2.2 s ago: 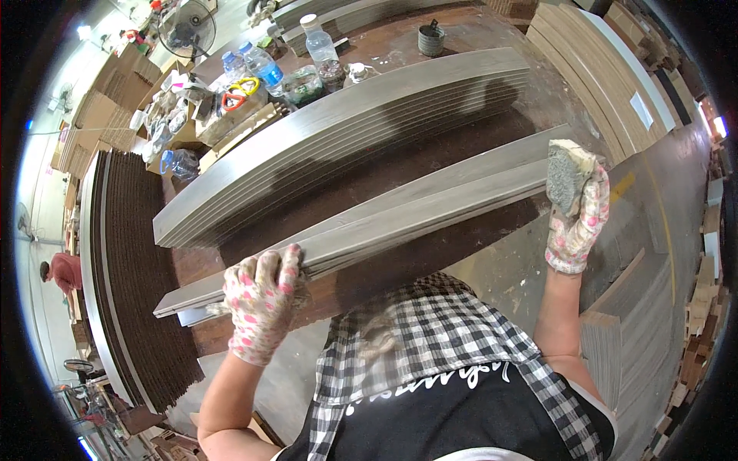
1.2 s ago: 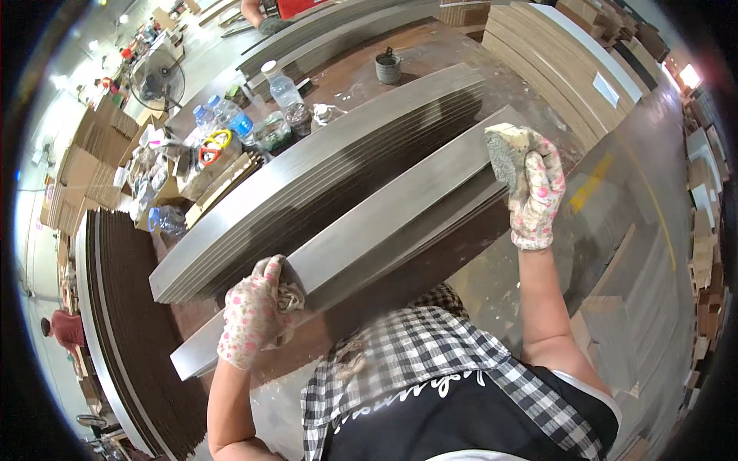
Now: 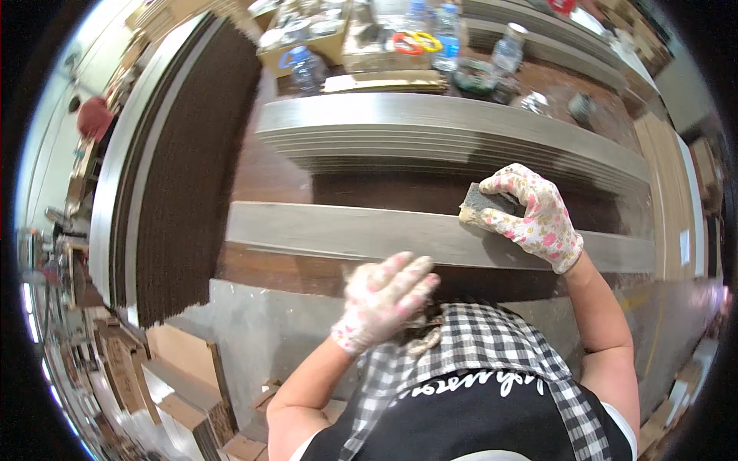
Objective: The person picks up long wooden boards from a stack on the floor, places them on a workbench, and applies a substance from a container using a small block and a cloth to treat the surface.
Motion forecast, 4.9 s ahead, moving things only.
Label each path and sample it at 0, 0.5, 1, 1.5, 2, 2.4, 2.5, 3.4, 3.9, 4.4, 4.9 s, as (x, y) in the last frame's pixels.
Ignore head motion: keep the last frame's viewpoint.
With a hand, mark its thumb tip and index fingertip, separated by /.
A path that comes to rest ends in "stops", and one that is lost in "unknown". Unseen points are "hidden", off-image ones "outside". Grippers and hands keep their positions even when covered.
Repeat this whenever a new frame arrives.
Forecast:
gray sanding block: (484, 206) (243, 185) (447, 186) (229, 228) (246, 170) (468, 201) (465, 195) (300, 192) (487, 209) (604, 226) (666, 244)
stained cloth rag: (417, 316) (364, 270) (369, 272) (381, 272) (379, 273) (364, 273) (364, 275) (395, 300) (414, 316) (553, 308) (580, 283)
left hand: (415, 297)/(433, 278) (437, 298)/(450, 278) (438, 302)/(454, 281) (445, 305)/(462, 279) (444, 307)/(460, 279) (436, 302)/(447, 286) (434, 301)/(446, 285) (422, 303)/(439, 283) (415, 294)/(437, 270) (541, 308)/(573, 278) (572, 280)/(594, 263)
right hand: (480, 218)/(488, 192) (238, 196)/(250, 172) (434, 197)/(435, 166) (228, 234)/(228, 214) (246, 185)/(245, 161) (462, 213)/(470, 179) (453, 208)/(462, 176) (304, 206)/(311, 181) (495, 225)/(500, 198) (605, 237)/(607, 219) (661, 243)/(662, 236)

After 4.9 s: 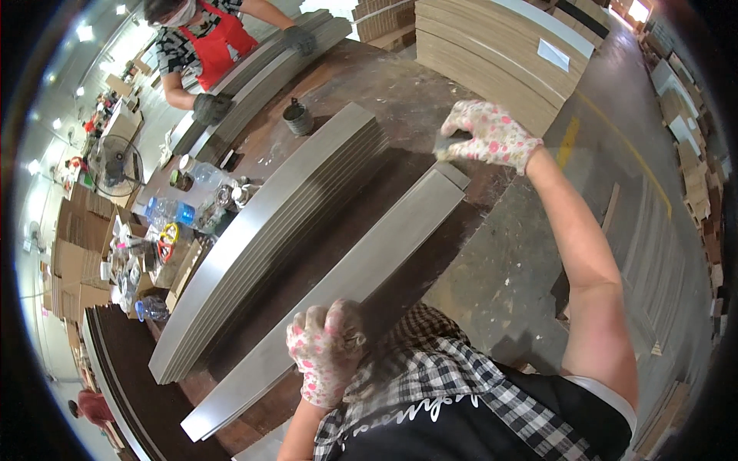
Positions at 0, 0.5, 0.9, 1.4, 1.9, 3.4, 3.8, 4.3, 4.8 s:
gray sanding block: (451, 145) (465, 176) (482, 193) (419, 268) (233, 429) (261, 343) (263, 332) (265, 335) (262, 338)
stained cloth rag: (352, 330) (345, 330) (350, 351) (342, 394) (288, 446) (247, 401) (214, 427) (230, 387) (213, 401)
left hand: (349, 330)/(345, 304) (342, 324)/(341, 306) (348, 337)/(348, 318) (344, 393)/(335, 376) (292, 446)/(278, 436) (248, 395)/(214, 380) (200, 424)/(186, 416) (221, 387)/(215, 378) (193, 401)/(187, 394)
right hand: (435, 161)/(440, 143) (459, 189)/(471, 168) (477, 209)/(491, 178) (412, 276)/(422, 250) (242, 432)/(220, 423) (258, 349)/(250, 311) (256, 335)/(253, 300) (258, 339)/(257, 300) (257, 341)/(250, 301)

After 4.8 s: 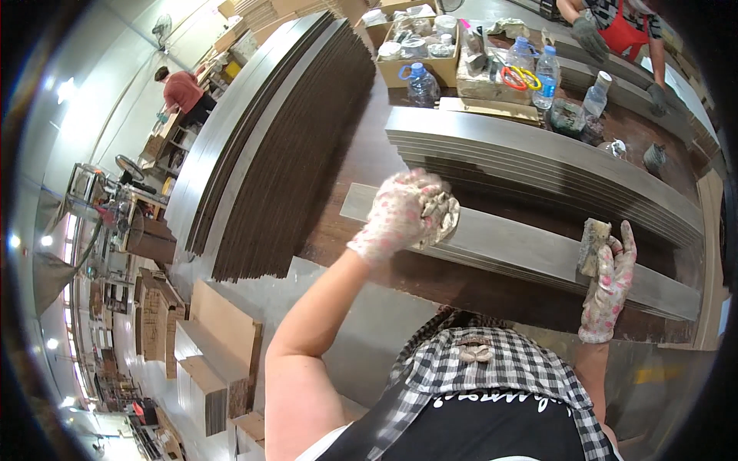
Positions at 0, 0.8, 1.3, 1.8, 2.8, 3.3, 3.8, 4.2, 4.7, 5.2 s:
gray sanding block: (593, 247) (590, 247) (564, 238) (345, 220) (485, 222) (587, 237) (510, 197) (530, 207) (586, 212) (651, 239)
stained cloth rag: (438, 216) (535, 248) (305, 229) (360, 275) (346, 191) (454, 233) (493, 244) (509, 251) (554, 257) (629, 280)
left hand: (410, 187)/(416, 175) (536, 243)/(533, 217) (295, 212)/(301, 212) (352, 261)/(354, 260) (342, 183)/(346, 171) (531, 268)/(525, 207) (442, 183)/(432, 148) (479, 201)/(479, 160) (529, 248)/(535, 190) (568, 288)/(582, 232)
right hand: (601, 246)/(622, 221) (600, 247)/(619, 220) (567, 242)/(576, 212) (359, 240)/(338, 211) (494, 218)/(504, 195) (606, 249)/(617, 220) (502, 214)/(531, 181) (540, 222)/(574, 189) (576, 226)/(620, 198) (640, 256)/(673, 227)

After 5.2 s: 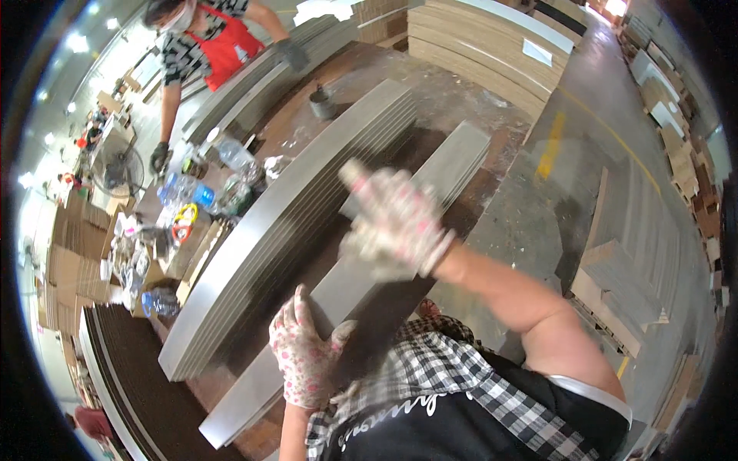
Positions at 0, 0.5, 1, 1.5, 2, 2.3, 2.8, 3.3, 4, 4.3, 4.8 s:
gray sanding block: (355, 196) (483, 77) (472, 93) (461, 108) (493, 104) (477, 76) (473, 89) (469, 99) (395, 112) (350, 124) (287, 205)
stained cloth rag: (378, 249) (481, 117) (487, 113) (462, 143) (497, 142) (494, 159) (295, 331) (486, 148) (452, 141) (372, 205) (324, 271)
long gray wooden board: (348, 282) (348, 282) (348, 282) (348, 282) (348, 282) (348, 282) (348, 282) (339, 293) (192, 362) (121, 413) (126, 409)
left hand: (341, 329)/(295, 294) (345, 329)/(300, 290) (345, 326)/(302, 288) (340, 333)/(301, 300) (339, 330)/(301, 292) (241, 357)/(215, 339) (225, 396)/(189, 382) (290, 367)/(252, 340) (234, 405)/(192, 403) (160, 429)/(151, 442) (149, 417)/(148, 432)
right hand: (367, 216)/(360, 156) (466, 79)/(482, 54) (469, 90)/(483, 60) (450, 117)/(467, 73) (484, 99)/(503, 66) (480, 98)/(493, 62) (257, 347)/(220, 314) (467, 97)/(482, 63) (465, 84)/(473, 60) (377, 130)/(381, 95) (296, 213)/(303, 158)

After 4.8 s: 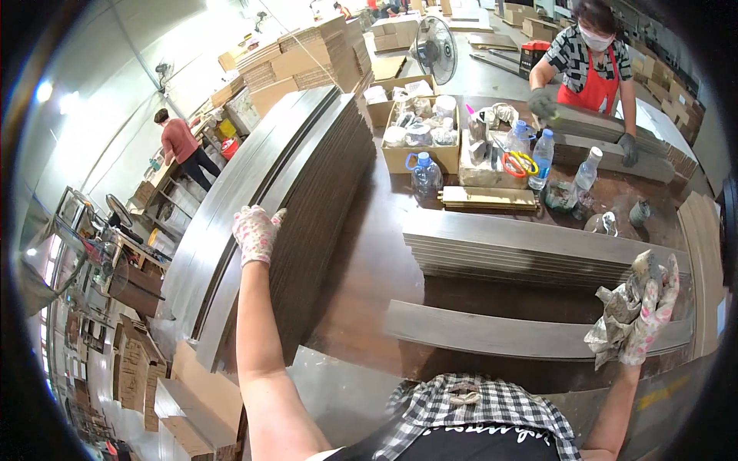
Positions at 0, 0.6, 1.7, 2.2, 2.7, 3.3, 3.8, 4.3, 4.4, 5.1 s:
gray sanding block: (646, 269) (600, 251) (410, 291) (454, 297) (386, 320) (514, 305) (575, 312) (557, 312) (542, 318) (683, 316)
stained cloth rag: (618, 319) (562, 328) (424, 387) (426, 390) (412, 397) (404, 393) (429, 388) (473, 398) (494, 395) (597, 354)
long gray wooden board: (280, 184) (308, 180) stops
left hand: (283, 215)/(257, 219) (506, 298)/(530, 285) (435, 378)/(453, 359) (435, 377)/(449, 368) (431, 386)/(429, 380) (411, 372)/(414, 362) (440, 366)/(445, 360) (493, 375)/(502, 367) (508, 377)/(518, 369) (590, 363)/(612, 335)
right hand: (653, 280)/(671, 260) (598, 295)/(630, 253) (415, 300)/(414, 275) (454, 309)/(461, 282) (394, 327)/(389, 302) (506, 319)/(514, 293) (558, 320)/(572, 304) (557, 324)/(568, 308) (551, 327)/(562, 311) (680, 315)/(684, 313)

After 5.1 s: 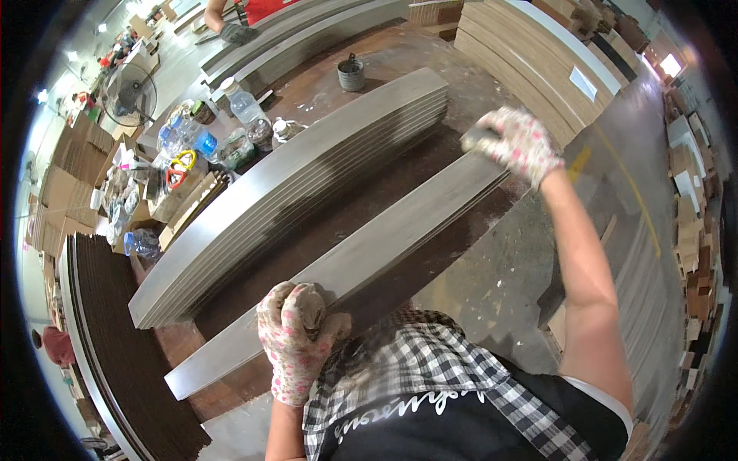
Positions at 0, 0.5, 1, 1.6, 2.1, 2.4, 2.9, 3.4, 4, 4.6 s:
gray sanding block: (479, 139) (507, 117) (289, 273) (209, 370) (462, 209) (538, 156) (426, 243) (260, 359) (181, 408) (346, 282)
stained cloth rag: (316, 313) (307, 333) (267, 404) (222, 415) (291, 378) (327, 360) (349, 367) (257, 419) (228, 430) (193, 392)
left hand: (331, 316)/(307, 289) (318, 323)/(301, 311) (268, 386)/(243, 381) (230, 407)/(212, 405) (306, 370)/(286, 360) (340, 355)/(325, 343) (361, 367)/(344, 351) (263, 412)/(247, 407) (230, 427)/(217, 421) (207, 391)/(180, 382)
right hand: (467, 146)/(480, 134) (499, 121)/(513, 109) (290, 281)/(289, 258) (227, 384)/(202, 369) (456, 222)/(471, 197) (528, 157)/(546, 148) (415, 257)/(434, 229) (267, 368)/(255, 349) (193, 415)/(174, 403) (349, 296)/(360, 254)

